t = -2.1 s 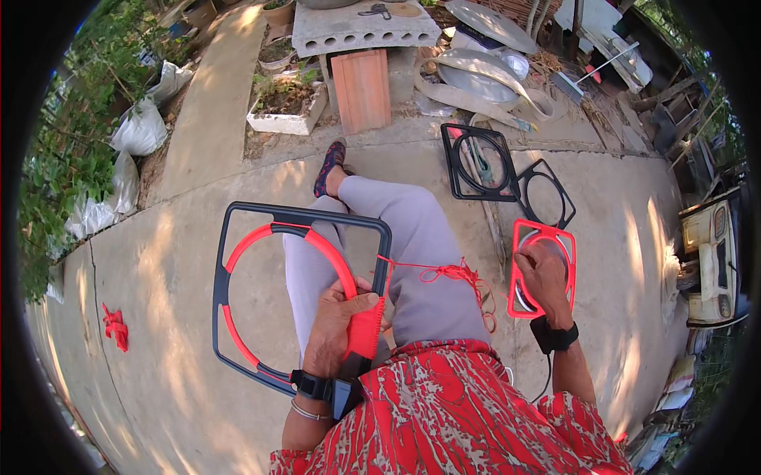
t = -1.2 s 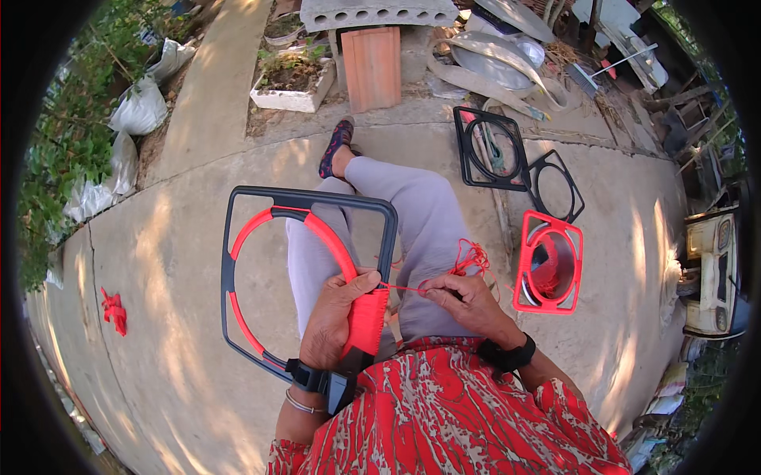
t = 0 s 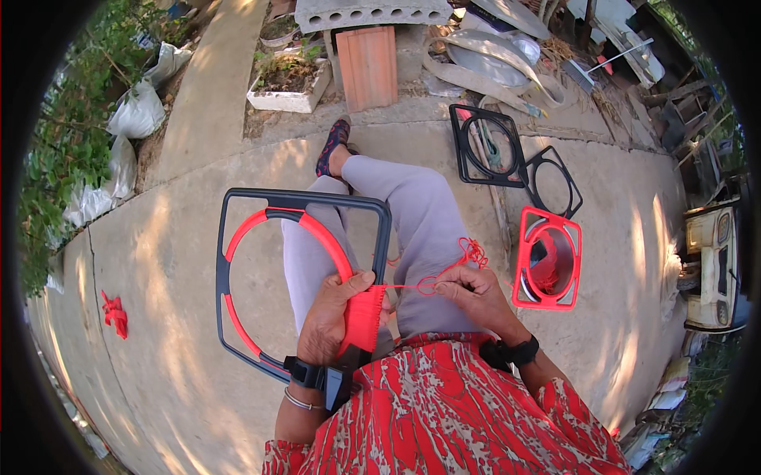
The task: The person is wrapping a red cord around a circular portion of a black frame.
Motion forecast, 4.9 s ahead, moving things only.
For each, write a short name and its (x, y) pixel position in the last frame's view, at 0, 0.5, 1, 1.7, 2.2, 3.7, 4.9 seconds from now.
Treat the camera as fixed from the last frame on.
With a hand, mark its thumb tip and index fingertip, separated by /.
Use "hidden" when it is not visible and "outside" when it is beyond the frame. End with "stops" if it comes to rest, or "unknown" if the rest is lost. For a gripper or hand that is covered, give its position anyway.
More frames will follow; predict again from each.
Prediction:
black frame partly wrapped in red: (300, 280) (291, 285) (315, 271) (299, 270) stops
red cord: (461, 261) (452, 283) (465, 279) (478, 266) (465, 252) (452, 240) (508, 249)
left hand: (375, 281)/(368, 283) (363, 283)/(357, 282) (394, 281)/(374, 259) (450, 284)/(452, 257) (444, 263)/(451, 268) (428, 250)/(431, 257) (455, 261)/(455, 264)
right hand: (441, 291)/(439, 290) (466, 285)/(459, 273) (481, 277)/(476, 260) (498, 268)/(496, 259) (488, 235)/(487, 225) (467, 253)/(466, 247) (540, 247)/(538, 249)

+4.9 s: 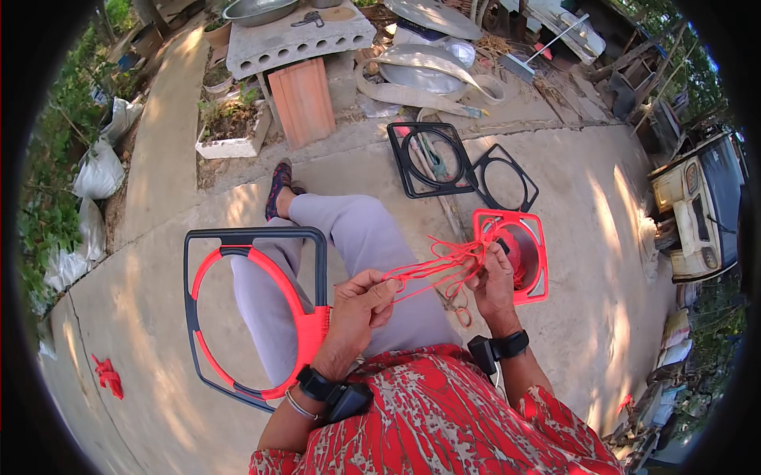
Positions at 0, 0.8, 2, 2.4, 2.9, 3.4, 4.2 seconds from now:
red cord: (449, 259) (426, 288) (432, 276) (427, 270) (411, 267) (421, 266) (431, 261)
left hand: (394, 282)/(395, 284) (413, 282)/(414, 296) (417, 279)/(418, 280) (409, 267)/(410, 270) (400, 266)/(400, 268) (397, 259)/(398, 265) (391, 252)/(393, 257)
right hand: (486, 250)/(484, 251) (430, 293)/(428, 282) (450, 265)/(448, 264) (450, 249)/(455, 239) (416, 277)/(414, 273) (445, 245)/(445, 240) (491, 248)/(485, 245)

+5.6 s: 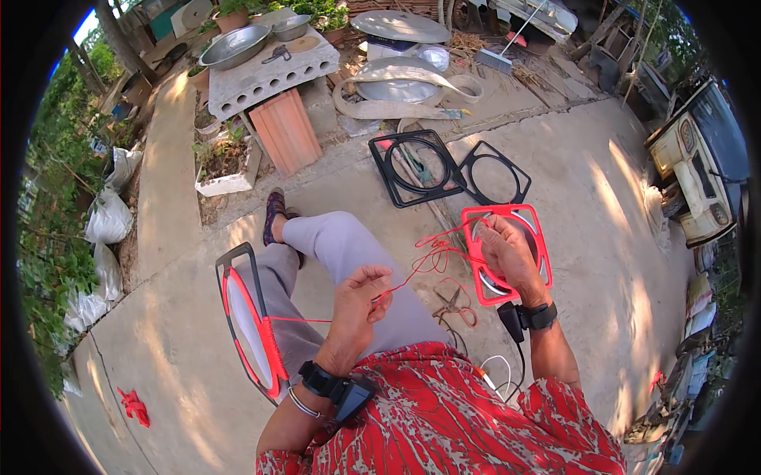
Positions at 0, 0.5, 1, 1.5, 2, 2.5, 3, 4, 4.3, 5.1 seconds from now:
black frame partly wrapped in red: (252, 325) (252, 325) (252, 325) (252, 325) (252, 325) (252, 325) (252, 325) (257, 322) (254, 323) (182, 384)
red cord: (433, 255) (464, 281) (443, 304) (437, 281) (411, 274) (446, 263) (492, 259) (450, 291) (456, 290) (297, 341)
left hand: (385, 278)/(385, 273) (392, 280)/(390, 273) (404, 287)/(404, 265) (410, 273)/(410, 249) (409, 272)/(408, 249) (407, 266)/(404, 247) (427, 278)/(426, 265) (271, 321)/(280, 314) (293, 336)/(304, 318) (312, 357)/(296, 338)
right hand: (483, 226)/(486, 236) (566, 212)/(560, 219) (467, 295)/(470, 293) (445, 283)/(436, 266) (400, 284)/(396, 279) (463, 264)/(448, 263) (560, 237)/(553, 235) (554, 223)/(546, 227) (546, 228)/(539, 232) (317, 336)/(296, 311)

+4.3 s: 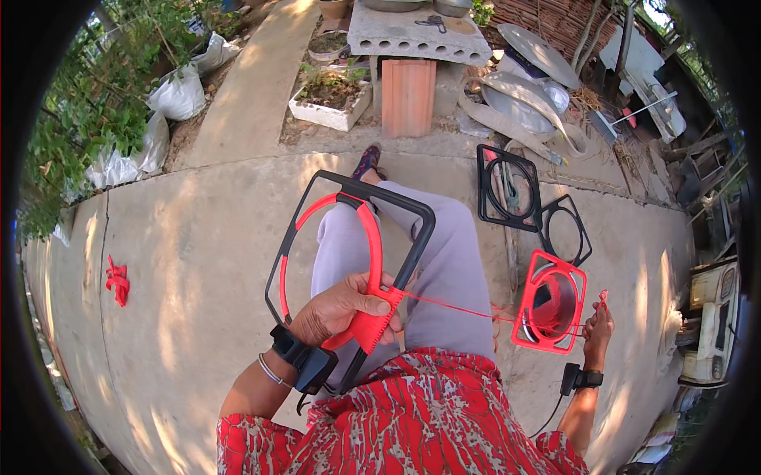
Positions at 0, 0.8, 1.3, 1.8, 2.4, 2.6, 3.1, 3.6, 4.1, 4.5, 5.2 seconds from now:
black frame partly wrapped in red: (342, 271) (243, 315) (283, 411) (224, 335) (200, 326) (221, 353) (208, 363) (171, 375) (218, 382) (262, 402) (223, 354)
red cord: (505, 318) (443, 321) (459, 344) (451, 342) (448, 339) (437, 342) (439, 351) (442, 359) (435, 367) (420, 372) (404, 383)
left hand: (387, 304)/(399, 288) (417, 337)/(411, 311) (408, 356)/(399, 296) (393, 345)/(310, 280) (383, 351)/(343, 311) (350, 346)/(349, 319) (346, 363)/(366, 337) (323, 383)/(317, 406) (349, 373)/(364, 341) (346, 357)/(368, 320) (398, 374)/(410, 338)
right hand: (603, 303)/(595, 303) (474, 324)/(454, 290) (440, 409)/(439, 399) (426, 404)/(415, 417) (410, 392)/(398, 405) (409, 396)/(399, 410) (406, 405)/(403, 419) (409, 410)/(404, 427) (407, 413)/(398, 432) (404, 422)/(392, 434) (414, 372)/(425, 347)

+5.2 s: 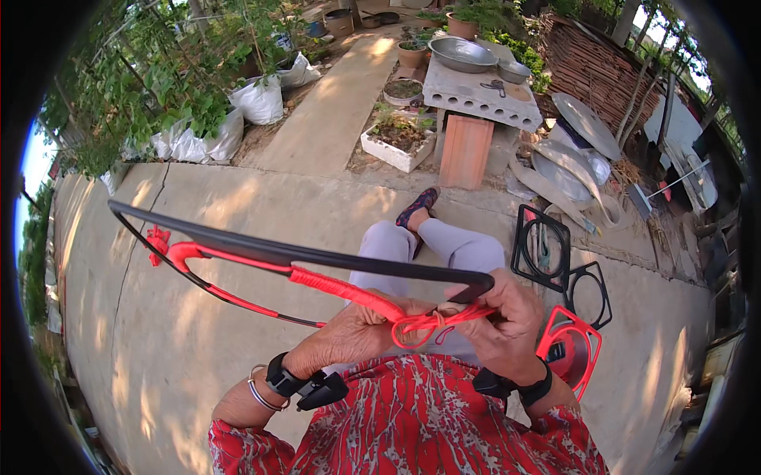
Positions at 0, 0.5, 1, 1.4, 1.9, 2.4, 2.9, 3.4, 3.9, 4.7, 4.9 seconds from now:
black frame partly wrapped in red: (297, 275) (372, 252) (386, 248) (399, 243) (408, 242) (409, 243) (408, 251) (405, 244) (395, 246) (390, 246) (395, 254)
red cord: (435, 323) (457, 260) (475, 301) (482, 306) (486, 316) (512, 319) (464, 323) (455, 337) (454, 342) (483, 334) (480, 324)
left hand: (427, 333)/(441, 309) (444, 306)/(454, 308) (450, 304)/(456, 308) (447, 299)/(453, 302) (445, 304)/(453, 302) (447, 308)/(456, 303) (452, 301)/(461, 299) (441, 320)/(449, 306) (444, 340)/(454, 323) (440, 322)/(446, 306) (438, 309)/(442, 298)
right hand: (445, 316)/(457, 292) (468, 263)/(468, 264) (483, 303)/(477, 306) (487, 310)/(480, 312) (490, 318)/(485, 317) (515, 319)/(506, 314) (475, 321)/(472, 313) (466, 336)/(468, 324) (462, 342)/(467, 327) (498, 342)/(501, 326) (487, 352)/(491, 331)

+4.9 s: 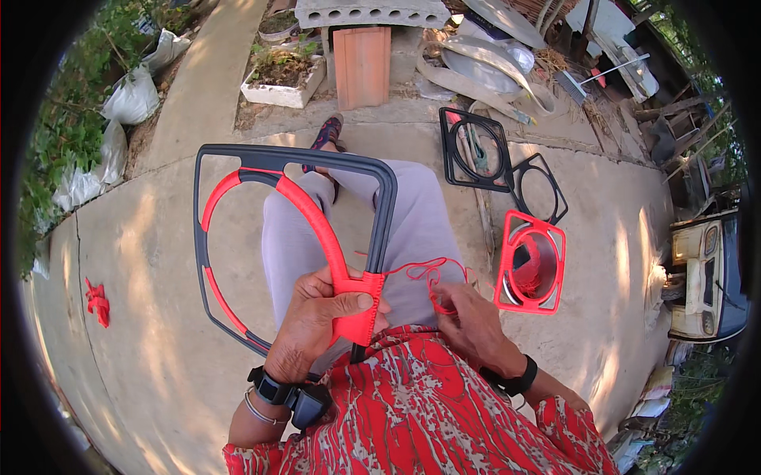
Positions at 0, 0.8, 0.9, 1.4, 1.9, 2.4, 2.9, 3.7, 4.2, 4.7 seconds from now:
black frame partly wrapped in red: (289, 243) (293, 235) (296, 236) (289, 240) (300, 234) (292, 232) (296, 234) (311, 234) (308, 237) (310, 242)
red cord: (430, 278) (420, 251) (422, 248) (424, 249) (418, 257) (416, 254) (418, 256) (431, 260) (428, 255) (425, 254)
left hand: (371, 299)/(371, 277) (382, 294)/(383, 277) (382, 294)/(386, 277) (393, 300)/(396, 281) (397, 300)/(400, 282) (400, 298)/(396, 274) (397, 303)/(391, 272) (394, 299)/(398, 285) (384, 293)/(386, 283) (379, 284)/(383, 277)
right hand: (450, 308)/(447, 284) (404, 285)/(398, 280) (404, 286)/(398, 280) (409, 290)/(405, 285) (413, 293)/(405, 289) (413, 291)/(408, 287) (410, 296)/(406, 290) (414, 300)/(407, 297) (418, 299)/(414, 298) (409, 290)/(403, 290)

